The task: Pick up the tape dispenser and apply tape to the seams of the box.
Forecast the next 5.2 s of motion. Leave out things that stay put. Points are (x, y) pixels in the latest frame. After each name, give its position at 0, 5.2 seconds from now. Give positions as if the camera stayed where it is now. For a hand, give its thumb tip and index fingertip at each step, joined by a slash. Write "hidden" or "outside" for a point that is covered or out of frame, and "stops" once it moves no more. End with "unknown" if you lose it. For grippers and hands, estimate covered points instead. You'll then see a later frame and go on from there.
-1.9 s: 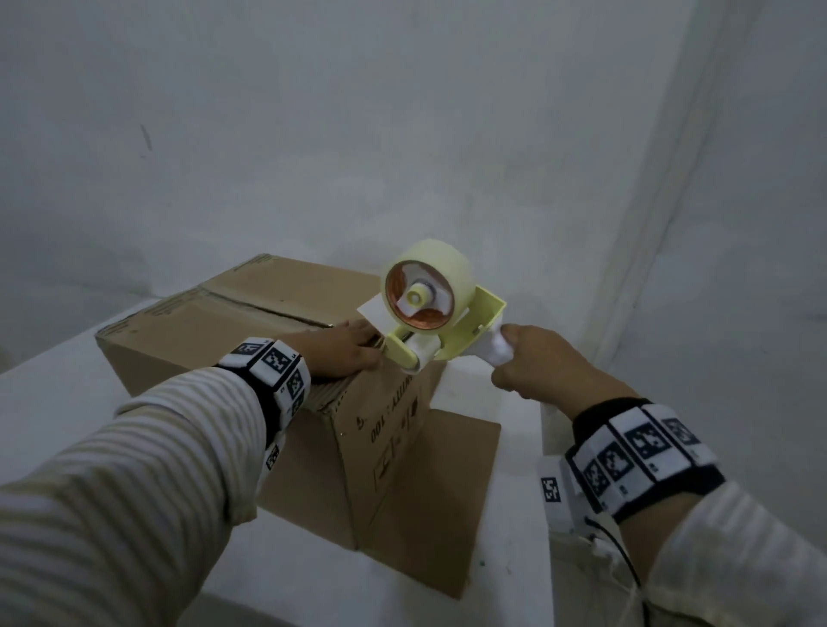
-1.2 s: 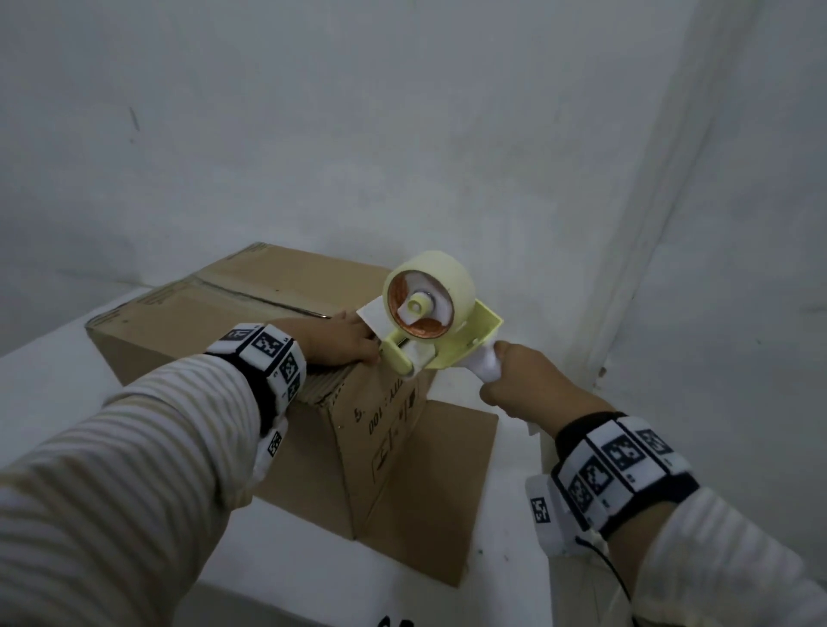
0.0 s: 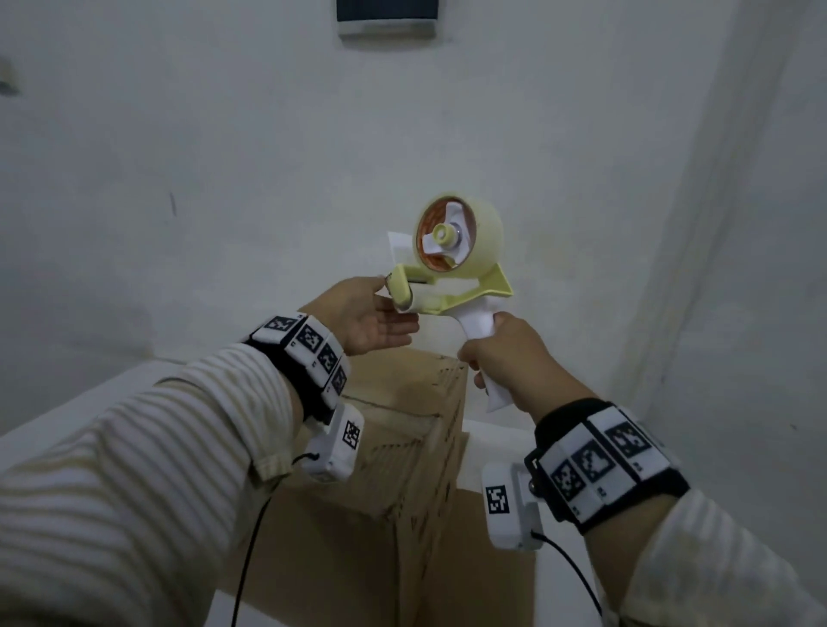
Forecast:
yellow and white tape dispenser: (455, 275) (425, 363)
left hand: (386, 278)/(411, 312) (374, 471)/(419, 435)
right hand: (459, 349)/(468, 341) (412, 456)/(398, 457)

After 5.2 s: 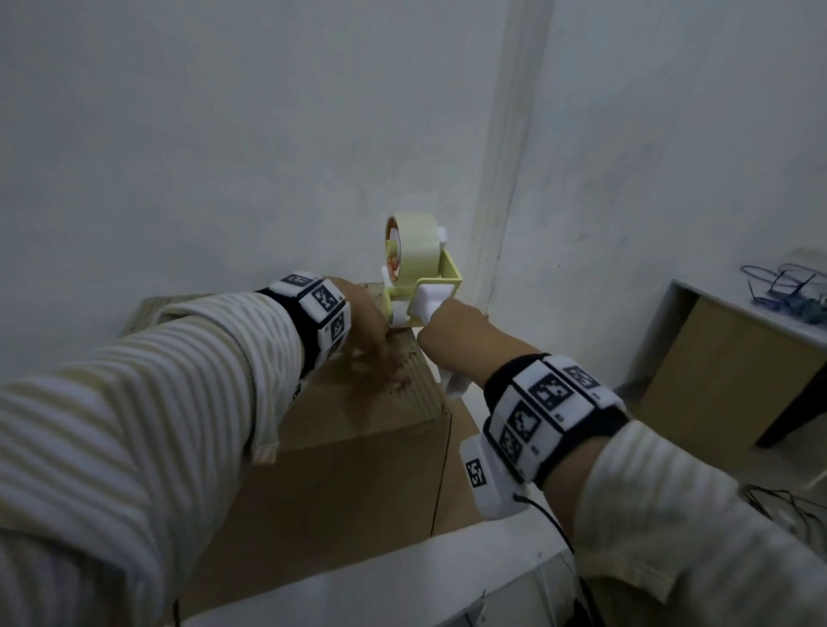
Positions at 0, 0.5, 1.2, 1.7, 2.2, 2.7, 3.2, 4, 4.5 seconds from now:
yellow and white tape dispenser: (421, 277) (428, 292) (439, 319) (443, 327) (472, 351) (487, 386) (504, 407) (550, 398) (329, 248)

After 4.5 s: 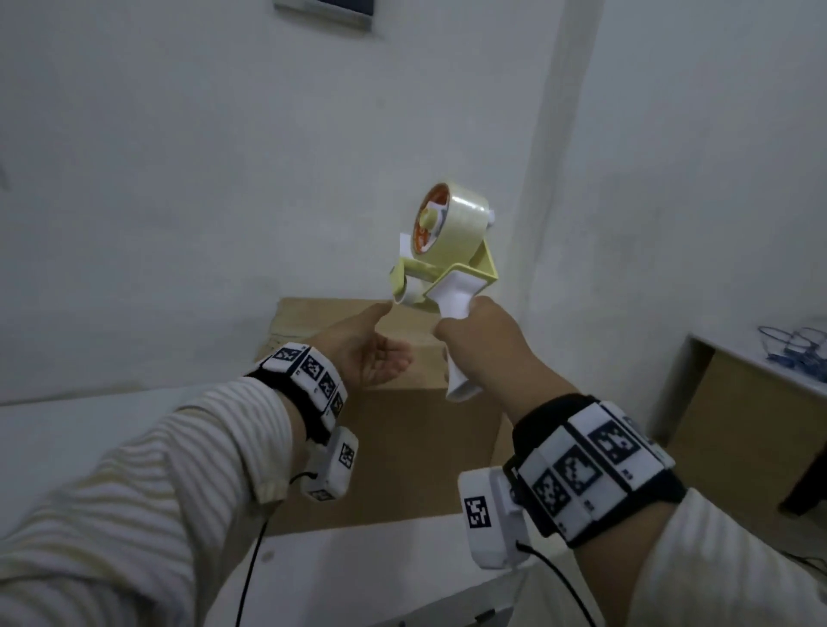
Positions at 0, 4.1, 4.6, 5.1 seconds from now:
yellow and white tape dispenser: (448, 261) hidden (234, 324) (213, 362)

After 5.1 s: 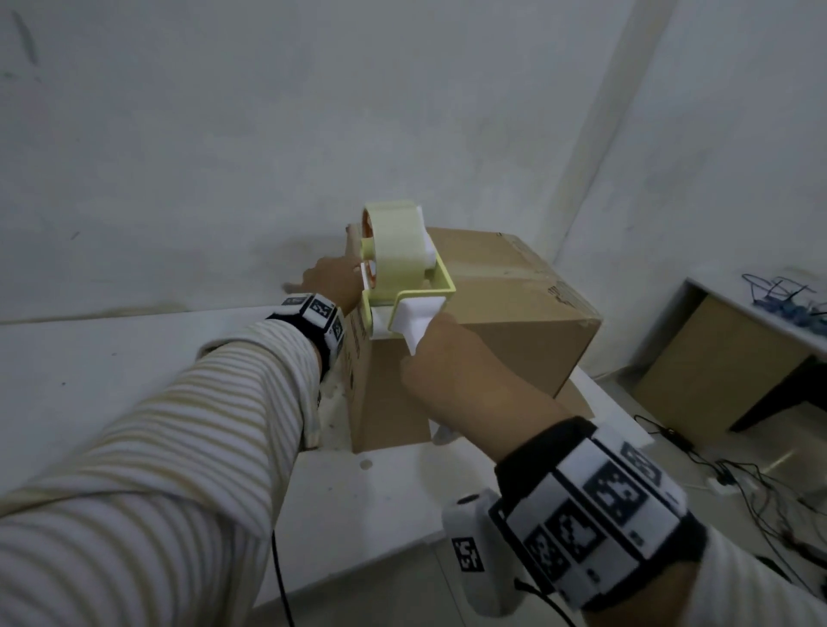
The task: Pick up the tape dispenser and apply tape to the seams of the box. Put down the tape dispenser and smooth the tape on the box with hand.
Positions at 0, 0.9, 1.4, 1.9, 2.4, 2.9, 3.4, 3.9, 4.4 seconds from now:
yellow and white tape dispenser: (403, 284) (421, 317) (403, 302) (214, 337) (175, 353) stops
left hand: (361, 267)/(355, 271) (368, 305)/(368, 290) (375, 338)/(371, 319) (196, 393)/(194, 387) (133, 399)/(124, 388) (137, 409)/(113, 401) (278, 341)/(271, 336) (386, 292)/(375, 272) (387, 284)/(366, 257)
right hand: (409, 354)/(415, 344) (422, 407)/(438, 382) (405, 383)/(419, 370) (218, 380)/(240, 374) (175, 384)/(202, 363) (175, 402)/(205, 377) (279, 305)/(273, 289) (395, 315)/(388, 302) (378, 326)/(385, 299)

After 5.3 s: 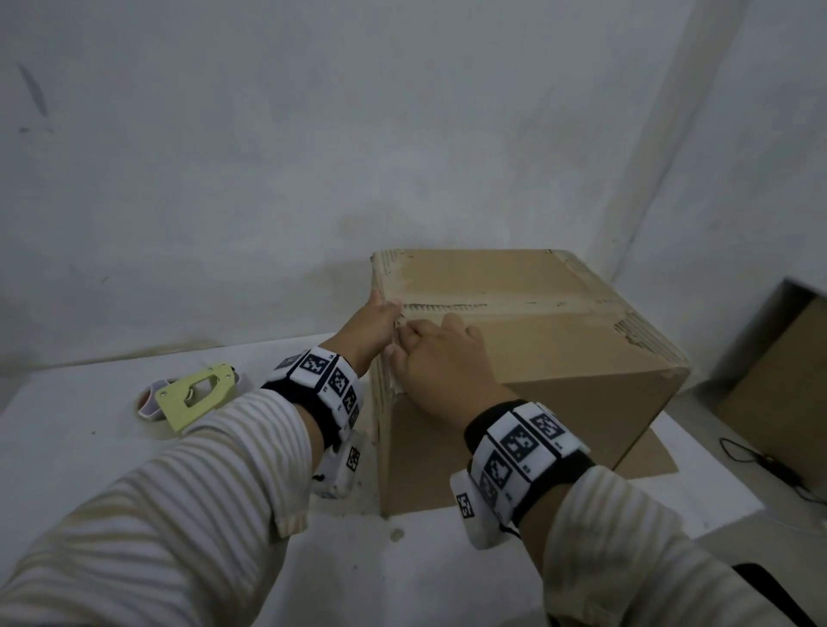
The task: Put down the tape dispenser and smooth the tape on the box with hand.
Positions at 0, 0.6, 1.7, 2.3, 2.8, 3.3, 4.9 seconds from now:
left hand: (400, 303)/(382, 283) (436, 347)/(411, 339) (684, 369)/(663, 332) (664, 343)/(643, 324) (649, 322)/(620, 298) (652, 312)/(601, 293) (629, 323)/(569, 302)
right hand: (391, 343)/(401, 328) (491, 369)/(478, 349) (683, 377)/(675, 347) (665, 338)/(633, 329) (633, 298)/(615, 300) (580, 282)/(572, 284) unknown

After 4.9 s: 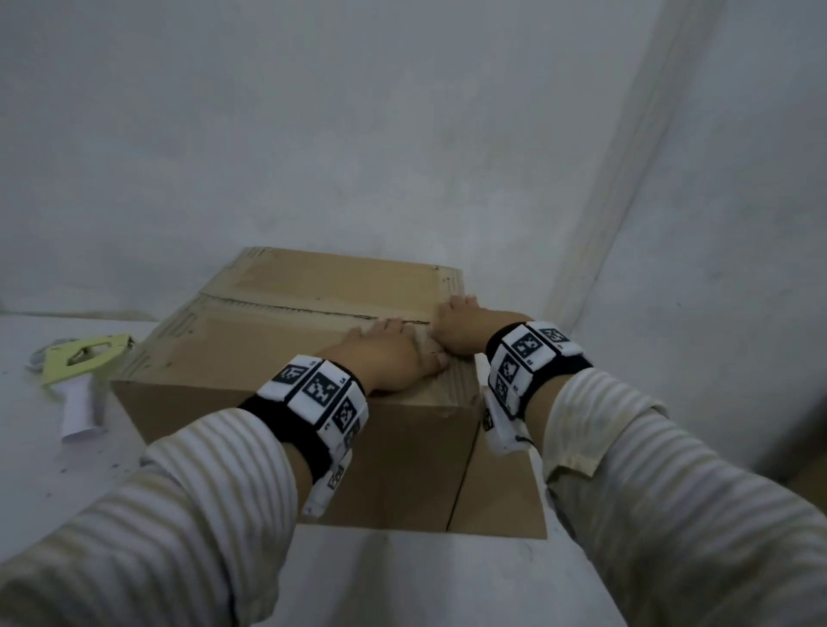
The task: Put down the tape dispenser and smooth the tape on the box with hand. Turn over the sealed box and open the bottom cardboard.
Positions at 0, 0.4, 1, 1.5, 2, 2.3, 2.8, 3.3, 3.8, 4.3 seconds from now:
brown cardboard box: (317, 388) (317, 388) (317, 388) (317, 388) (301, 396) (297, 399) (294, 377) (304, 335) (308, 340) (306, 342)
left hand: (442, 358)/(407, 324) (331, 364)/(303, 335) (226, 336)/(221, 312) (155, 316)/(170, 296) (98, 351)/(126, 341) (75, 331)/(111, 332) (118, 246)/(100, 235) (134, 309)/(132, 331) (130, 318)/(135, 315) (158, 320)/(138, 308)

